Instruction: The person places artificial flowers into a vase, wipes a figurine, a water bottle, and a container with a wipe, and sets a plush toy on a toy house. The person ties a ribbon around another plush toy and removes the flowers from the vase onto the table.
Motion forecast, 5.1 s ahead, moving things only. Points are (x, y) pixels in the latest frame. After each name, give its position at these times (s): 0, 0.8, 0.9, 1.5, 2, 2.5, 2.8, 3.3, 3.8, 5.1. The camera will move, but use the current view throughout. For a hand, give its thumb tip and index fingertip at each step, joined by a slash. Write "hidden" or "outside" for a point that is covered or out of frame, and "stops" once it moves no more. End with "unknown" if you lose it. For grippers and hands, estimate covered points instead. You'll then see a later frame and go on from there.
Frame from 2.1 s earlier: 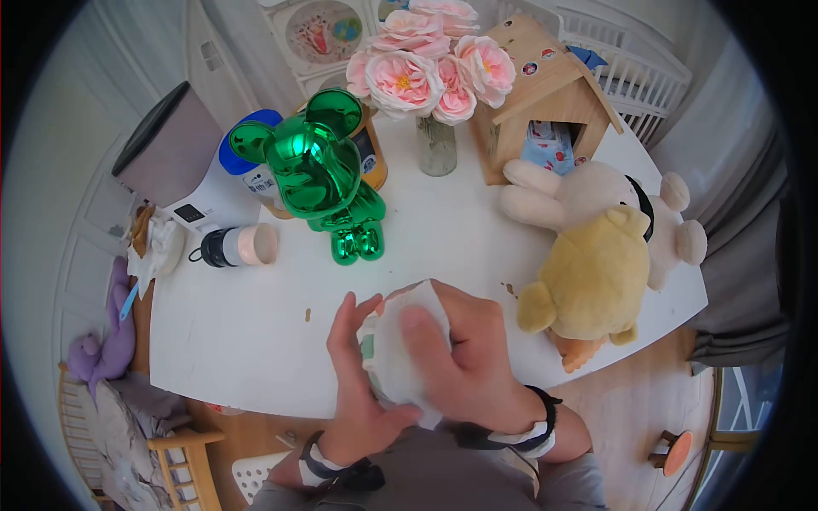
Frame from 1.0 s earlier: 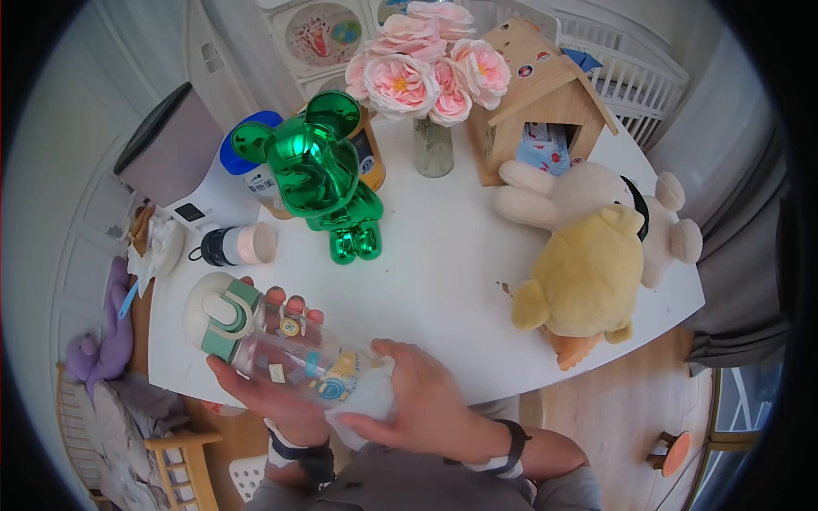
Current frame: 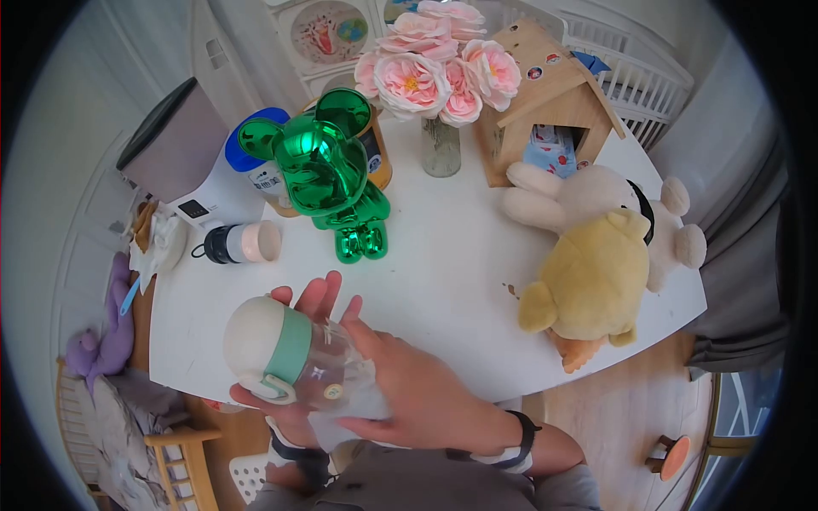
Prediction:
clear water bottle with green and white lid: (307, 363) (325, 348) (323, 346) (356, 345) (372, 351) (386, 357) (386, 359) (387, 362) (388, 366) (278, 339)
white wipe: (353, 406) (393, 394) (388, 403) (387, 404) (381, 405) (407, 363) (390, 367) (378, 442) (414, 365) (355, 381)
left hand: (216, 399)/(281, 283) (242, 344)/(305, 285) (242, 339)/(304, 281) (318, 368)/(350, 303) (398, 392)/(394, 320) (405, 386)/(406, 325) (404, 404)/(413, 334) (391, 419)/(405, 358) (385, 376)/(368, 332) (185, 363)/(226, 265)
right hand: (351, 419)/(348, 321) (361, 428)/(433, 328) (359, 426)/(433, 323) (376, 391)/(430, 293) (379, 396)/(372, 324) (398, 399)/(466, 317) (403, 404)/(411, 327) (404, 431)/(374, 383) (390, 427)/(396, 301) (339, 405)/(354, 316)

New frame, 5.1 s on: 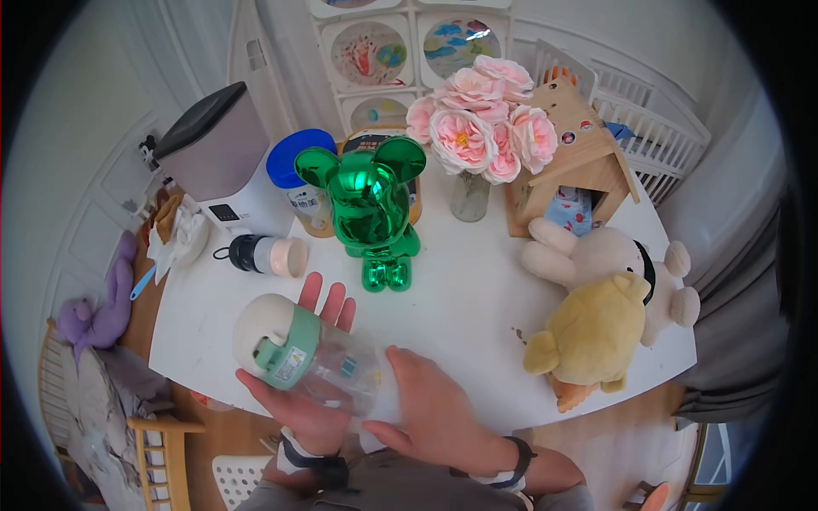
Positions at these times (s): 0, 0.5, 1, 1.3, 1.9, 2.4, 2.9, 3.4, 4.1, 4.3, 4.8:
clear water bottle with green and white lid: (322, 360) (390, 400) (303, 383) (298, 370) (363, 376) (331, 356) (349, 363) (341, 360) (363, 349) (386, 388) (280, 277)
white wipe: (383, 402) (434, 400) (395, 426) (374, 417) (359, 390) (372, 417) (405, 395) (394, 429) (372, 370) (390, 346) (458, 404)
left hand: (226, 371)/(279, 286) (333, 435)/(319, 354) (239, 416)/(251, 335) (219, 367)/(271, 315) (334, 376)/(371, 337) (282, 339)/(323, 312) (314, 388)/(319, 300) (271, 356)/(316, 310) (338, 357)/(351, 325) (364, 376)/(363, 331) (280, 269)/(253, 241)
right hand: (364, 422)/(392, 346) (425, 368)/(406, 349) (385, 413)/(393, 372) (363, 420)/(381, 368) (353, 396)/(360, 311) (359, 412)/(378, 333) (395, 386)/(401, 360) (371, 420)/(372, 379) (379, 417)/(386, 348) (391, 395)/(379, 324) (451, 391)/(439, 359)

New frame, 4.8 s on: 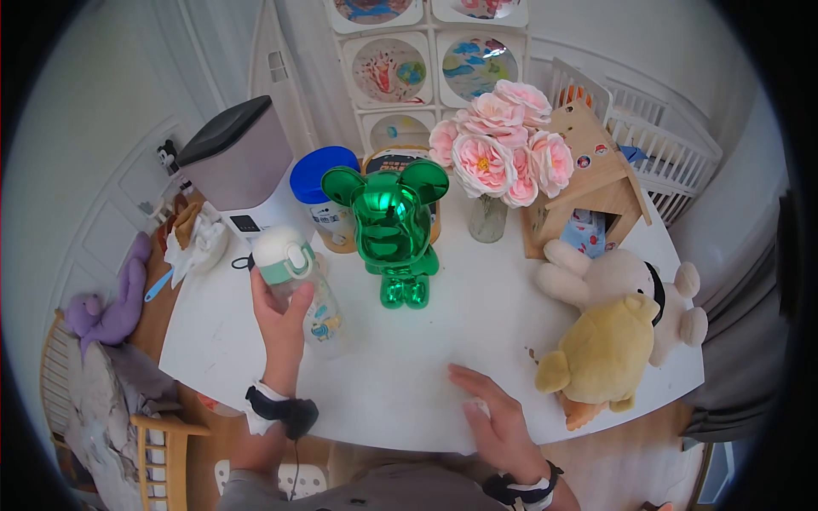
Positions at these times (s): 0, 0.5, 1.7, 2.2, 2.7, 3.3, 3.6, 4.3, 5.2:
clear water bottle with green and white lid: (304, 291) (330, 248) (335, 251) stops
black and pink container with loop handle: (287, 268) (287, 268) (290, 271) (307, 335) (413, 381) (414, 385) (422, 398) stops
white wipe: (470, 419) (461, 429) (457, 435) (461, 433) (470, 372) (404, 380) (419, 372) (434, 372) (398, 395)
left hand: (304, 283)/(276, 254) (336, 261)/(317, 221) (274, 253)/(246, 264) (324, 345)/(241, 302) (437, 411)/(382, 335) (444, 411)/(418, 368) (437, 414)/(420, 373) (440, 410)/(392, 368) (454, 425)/(435, 370)
right hand: (465, 407)/(455, 376) (463, 420)/(454, 395) (461, 432)/(449, 407) (465, 415)/(447, 389) (515, 395)/(493, 326) (406, 388)/(405, 349) (421, 409)/(417, 353) (437, 387)/(424, 350) (402, 395)/(395, 371)

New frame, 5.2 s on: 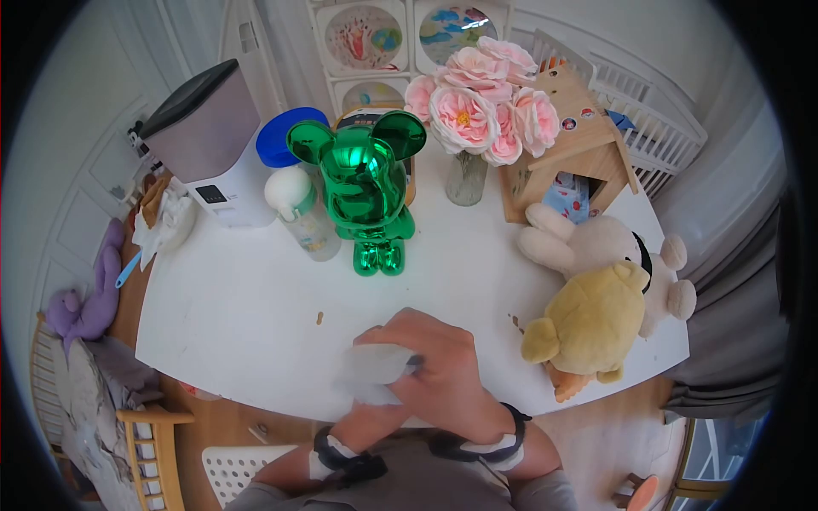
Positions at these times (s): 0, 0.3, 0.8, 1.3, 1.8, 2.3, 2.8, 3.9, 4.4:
black and pink container with loop handle: (399, 368) (384, 360) (410, 362) (409, 362) (408, 362) (407, 362) (408, 362) (386, 388) (386, 382)
white wipe: (377, 370) (417, 399) (578, 379) (488, 334) (475, 344) (478, 340) (492, 432) (399, 390) (411, 364)
left hand: (439, 399)/(415, 341) (425, 371)/(373, 332) (442, 384)/(380, 333) (440, 387)/(390, 336) (440, 385)/(380, 334) (440, 385)/(378, 334) (439, 383)/(377, 334) (420, 409)/(417, 362) (421, 403)/(381, 308)
right hand: (382, 370)/(371, 343) (377, 397)/(382, 381) (617, 370)/(592, 324) (472, 349)/(476, 303) (495, 329)/(487, 309) (522, 341)/(502, 329) (503, 395)/(498, 384) (434, 378)/(387, 374) (417, 413)/(412, 372)

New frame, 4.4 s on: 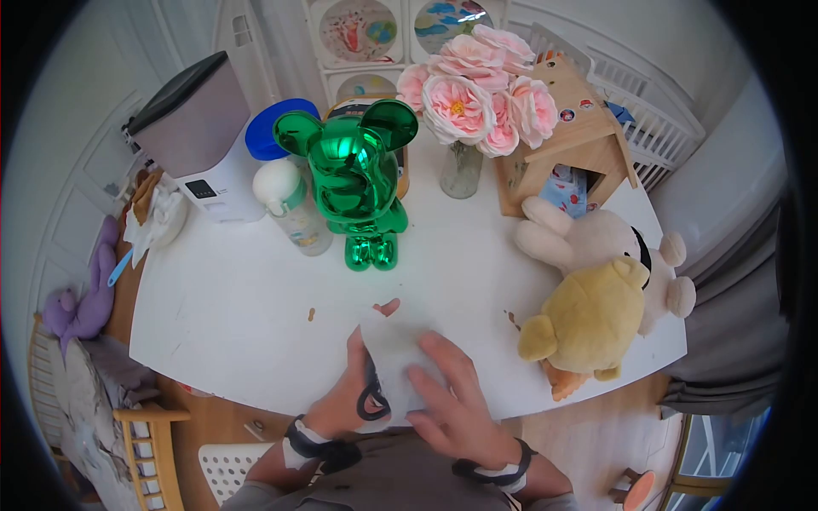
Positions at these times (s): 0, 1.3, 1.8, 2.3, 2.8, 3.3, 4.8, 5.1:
black and pink container with loop handle: (378, 381) (379, 370) (335, 370) (330, 379) (336, 393) (368, 404) (378, 417) (371, 417)
white wipe: (403, 364) (399, 384) (344, 345) (327, 367) (330, 363) (389, 393) (406, 411) (416, 422)
left hand: (414, 402)/(372, 304) (405, 409)/(376, 313) (333, 390)/(308, 329) (314, 386)/(317, 341) (295, 390)/(310, 334) (333, 408)/(362, 387) (324, 419)/(348, 405) (300, 415)/(340, 398)
right hand: (410, 414)/(403, 372) (408, 408)/(404, 354) (346, 373)/(359, 327) (339, 412)/(359, 340) (347, 414)/(354, 336) (366, 410)/(379, 355) (388, 424)/(386, 364) (390, 456)/(376, 381)

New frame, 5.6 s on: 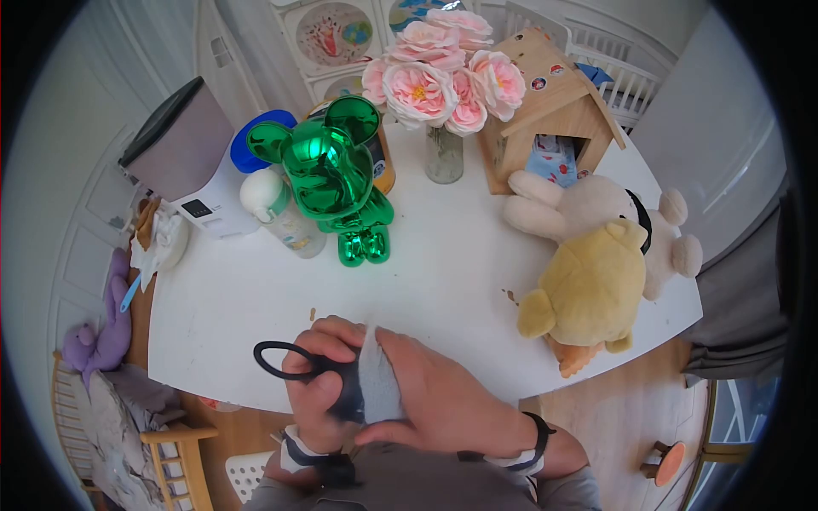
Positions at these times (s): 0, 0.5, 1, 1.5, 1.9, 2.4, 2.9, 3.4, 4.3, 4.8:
black and pink container with loop handle: (353, 388) (368, 398) (430, 357) (424, 383) (433, 342) (421, 360) (380, 357) (369, 372) (357, 386) (347, 370)
white wipe: (378, 381) (423, 419) (418, 421) (419, 451) (414, 402) (406, 423) (416, 367) (406, 388) (382, 394) (389, 376)
left hand: (330, 379)/(348, 352) (319, 390)/(360, 368) (392, 398)/(416, 351) (375, 373)/(408, 358) (371, 363)/(404, 337) (373, 360)/(408, 344) (363, 352)/(376, 308) (378, 405)/(375, 375) (344, 380)/(339, 362) (299, 367)/(307, 352)
right hand: (362, 435)/(380, 327) (383, 447)/(368, 369) (419, 400)/(427, 316) (427, 431)/(394, 351) (409, 371)/(416, 319) (416, 403)/(406, 329) (368, 403)/(411, 341) (389, 336)/(368, 335) (357, 373)/(368, 328) (375, 386)/(382, 337)

